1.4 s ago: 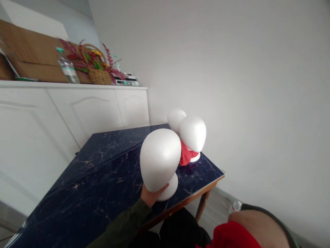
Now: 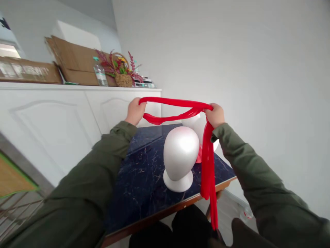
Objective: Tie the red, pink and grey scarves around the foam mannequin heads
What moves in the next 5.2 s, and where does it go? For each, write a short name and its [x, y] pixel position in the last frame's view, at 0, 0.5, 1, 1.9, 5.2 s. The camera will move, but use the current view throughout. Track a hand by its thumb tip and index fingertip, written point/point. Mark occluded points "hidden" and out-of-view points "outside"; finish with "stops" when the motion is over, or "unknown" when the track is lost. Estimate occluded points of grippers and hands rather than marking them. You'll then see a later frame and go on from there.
red scarf: [205, 121] [198, 180] [193, 186] [179, 189] [218, 183]
left hand: [146, 105]/[148, 109] [162, 170]/[164, 181] [182, 194]/[186, 182] [157, 181]/[160, 174] unknown

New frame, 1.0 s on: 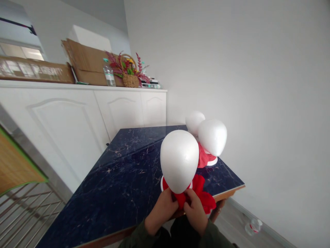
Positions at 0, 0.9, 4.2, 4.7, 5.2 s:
red scarf: [194, 194] [179, 195] [222, 192] stops
left hand: [181, 201]/[186, 189] [156, 185]/[160, 177] unknown
right hand: [186, 204]/[180, 196] [196, 190]/[196, 191] unknown

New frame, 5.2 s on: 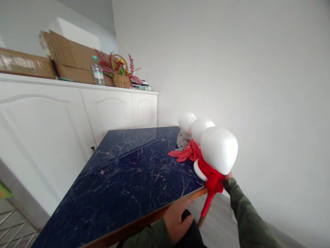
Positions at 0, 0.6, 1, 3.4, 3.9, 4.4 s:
white foam mannequin head: [218, 152] [217, 153] [163, 147] [155, 153] [155, 153] [145, 150]
red scarf: [213, 180] [208, 180] [161, 192] [111, 169] [116, 177] [119, 167]
left hand: [189, 216]/[193, 199] [213, 190]/[201, 165] [161, 180]/[151, 161] [102, 130]/[106, 126] [125, 169]/[129, 158] [143, 170]/[144, 158]

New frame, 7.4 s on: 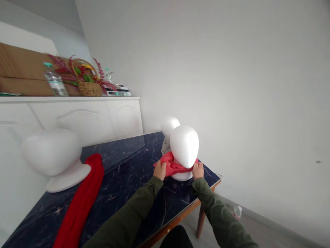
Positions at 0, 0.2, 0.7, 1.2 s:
white foam mannequin head: [184, 149] [167, 157] [160, 165] [160, 165]
pink scarf: [173, 166] [159, 180] [145, 187] [183, 181]
left hand: [165, 162]/[167, 160] [151, 163]/[152, 161] [132, 163]/[134, 164] unknown
right hand: [195, 161]/[194, 162] [188, 172]/[188, 172] unknown

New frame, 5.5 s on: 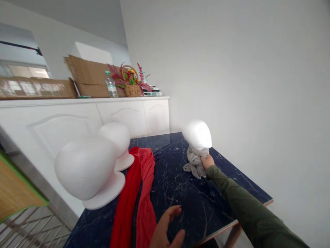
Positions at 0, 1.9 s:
white foam mannequin head: [197, 137] [199, 158]
grey scarf: [195, 163] [228, 182]
left hand: [181, 230]/[178, 208] [164, 123]/[165, 118]
right hand: [201, 156]/[200, 154] [229, 144]/[227, 144]

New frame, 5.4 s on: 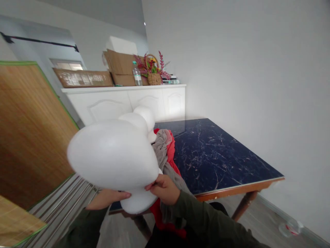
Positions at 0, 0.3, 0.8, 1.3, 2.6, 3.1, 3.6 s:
white foam mannequin head: [117, 160] [109, 166] stops
right hand: [151, 191]/[147, 191] [132, 203]/[126, 204] [165, 195]/[158, 197] [185, 181]/[184, 184] [203, 172]/[198, 172] stops

